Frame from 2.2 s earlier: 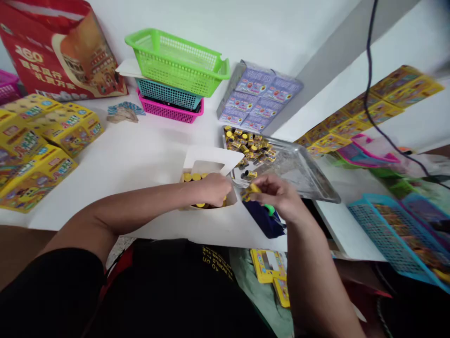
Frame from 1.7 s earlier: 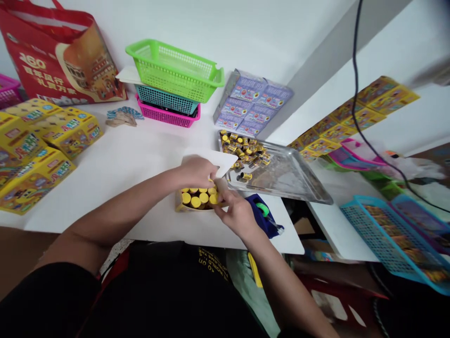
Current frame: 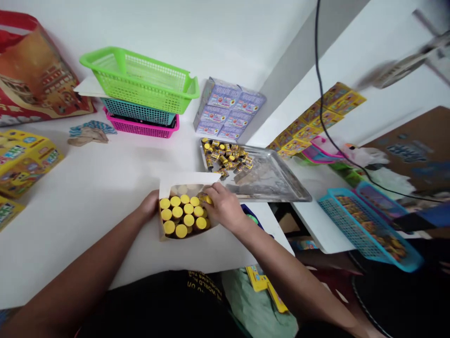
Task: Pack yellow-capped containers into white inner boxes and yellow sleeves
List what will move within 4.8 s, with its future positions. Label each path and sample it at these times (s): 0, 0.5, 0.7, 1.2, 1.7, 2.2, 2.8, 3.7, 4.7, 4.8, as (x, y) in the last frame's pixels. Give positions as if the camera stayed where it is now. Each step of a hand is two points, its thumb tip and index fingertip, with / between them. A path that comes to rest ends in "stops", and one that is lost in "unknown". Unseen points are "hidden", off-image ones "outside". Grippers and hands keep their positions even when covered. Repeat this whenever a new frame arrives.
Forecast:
yellow windowed carton with white interior: (186, 211) (187, 212) (188, 212) (189, 212) (187, 213) (189, 211) (187, 208) (186, 252) (187, 239) (187, 240)
small yellow-capped container: hidden hidden (224, 172) (237, 178) (207, 207) (207, 208) (207, 208) hidden hidden hidden
small yellow-capped container: hidden hidden hidden hidden hidden (224, 169) (215, 215) hidden hidden hidden
right hand: (207, 201)/(203, 194) (218, 195)/(215, 194) (226, 176)/(223, 175) (229, 181)/(233, 177) (212, 203)/(212, 197) (223, 175)/(224, 173) (207, 220)/(217, 219) (213, 230)/(202, 230) (213, 223)/(203, 218) (210, 224)/(203, 219)

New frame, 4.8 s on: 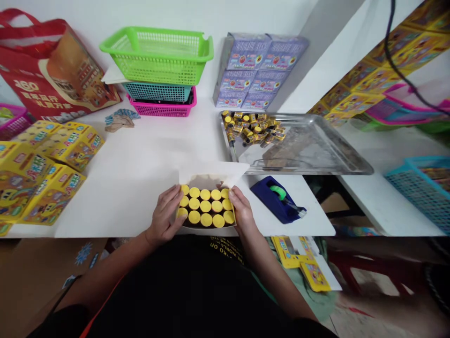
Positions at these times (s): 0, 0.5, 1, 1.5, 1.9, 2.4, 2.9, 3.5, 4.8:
yellow windowed carton with white interior: (207, 205) (207, 206) (208, 210) (208, 203) (208, 203) (206, 204) (202, 202) (203, 200) (210, 192)
left hand: (183, 215)/(184, 193) (181, 197)/(177, 179) (196, 236)/(195, 205) (199, 222)/(201, 190) (202, 213)/(197, 190) (192, 230)/(186, 176) (191, 229)/(184, 183) (188, 231)/(182, 181) (197, 210)/(200, 191)
right hand: (227, 189)/(221, 187) (226, 193)/(225, 191) (224, 208)/(223, 197) (221, 220)/(218, 196) (221, 218)/(215, 193) (222, 211)/(217, 198) (195, 219)/(187, 210) (191, 215)/(184, 211) (225, 208)/(221, 195)

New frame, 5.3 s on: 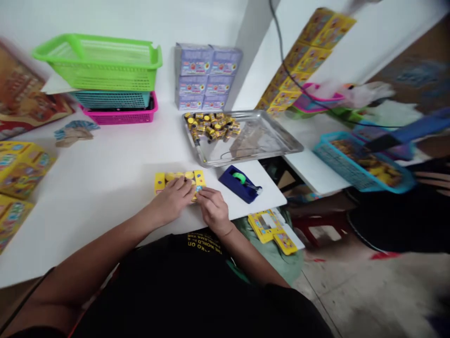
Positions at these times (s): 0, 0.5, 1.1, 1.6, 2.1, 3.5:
strip of clear tape: hidden hidden hidden (261, 190) (261, 190) (193, 188)
left hand: (192, 198)/(194, 191) (195, 187)/(195, 191) (197, 188)/(196, 193) (197, 188)/(198, 192) (194, 188)/(192, 194) (186, 194)/(187, 196)
right hand: (205, 202)/(196, 196) (257, 181)/(258, 188) (256, 185)/(260, 188) (268, 186)/(270, 192) (262, 193)/(263, 196) (189, 194)/(193, 186)

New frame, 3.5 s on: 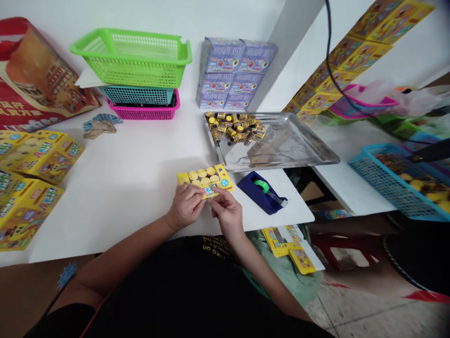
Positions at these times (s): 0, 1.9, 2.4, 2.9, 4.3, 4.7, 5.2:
yellow windowed carton with white interior: (205, 182) (167, 165) outside outside stops
yellow windowed carton with barcode base: (88, 80) (88, 80) (88, 80) (88, 80) (117, 78) (118, 75) (150, 92)
green plastic basket: (139, 59) (139, 59) (139, 59) (139, 59) (33, 22) (51, 15) (114, 46)
left hand: (204, 198)/(204, 200) (172, 179)/(166, 150) outside (52, 100)/(19, 106) (44, 40)/(26, 32) (56, 39)/(37, 33) (112, 61)/(115, 60)

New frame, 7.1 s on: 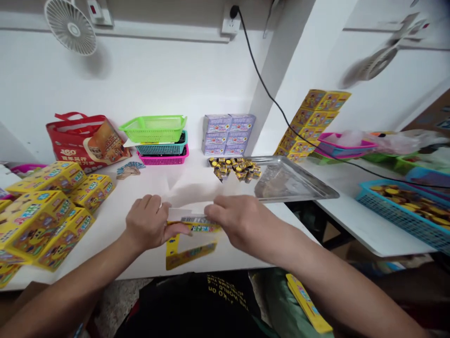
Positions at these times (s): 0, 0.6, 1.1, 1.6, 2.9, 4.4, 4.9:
yellow windowed carton with barcode base: (193, 230) (227, 238) (228, 236) (212, 250) (213, 240) (218, 243) (218, 245)
left hand: (189, 227)/(167, 214) (217, 222)/(196, 216) (222, 224)/(203, 217) (192, 244)/(184, 252) (202, 244)/(194, 248) (196, 230)/(202, 223) (206, 232)/(204, 223)
right hand: (224, 213)/(213, 220) (236, 210)/(234, 214) (239, 215)/(241, 219) (228, 239)/(228, 250) (233, 231)/(237, 220) (226, 233)/(230, 228) (225, 241)/(223, 227)

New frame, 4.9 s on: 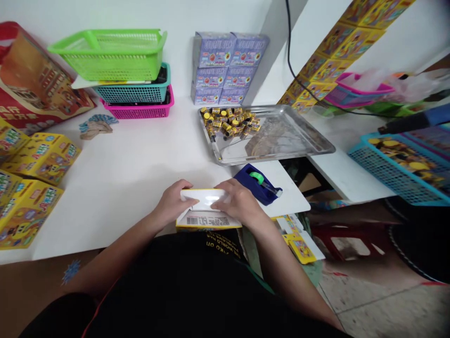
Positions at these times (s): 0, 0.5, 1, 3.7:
yellow windowed carton with barcode base: (207, 209) (210, 224) (229, 264) (173, 160)
left hand: (195, 198)/(192, 189) (193, 197)/(187, 194) (218, 209)/(206, 207) (153, 152)/(157, 154)
right hand: (215, 204)/(213, 192) (239, 184)/(226, 190) (239, 229)/(248, 227) (224, 146)/(222, 141)

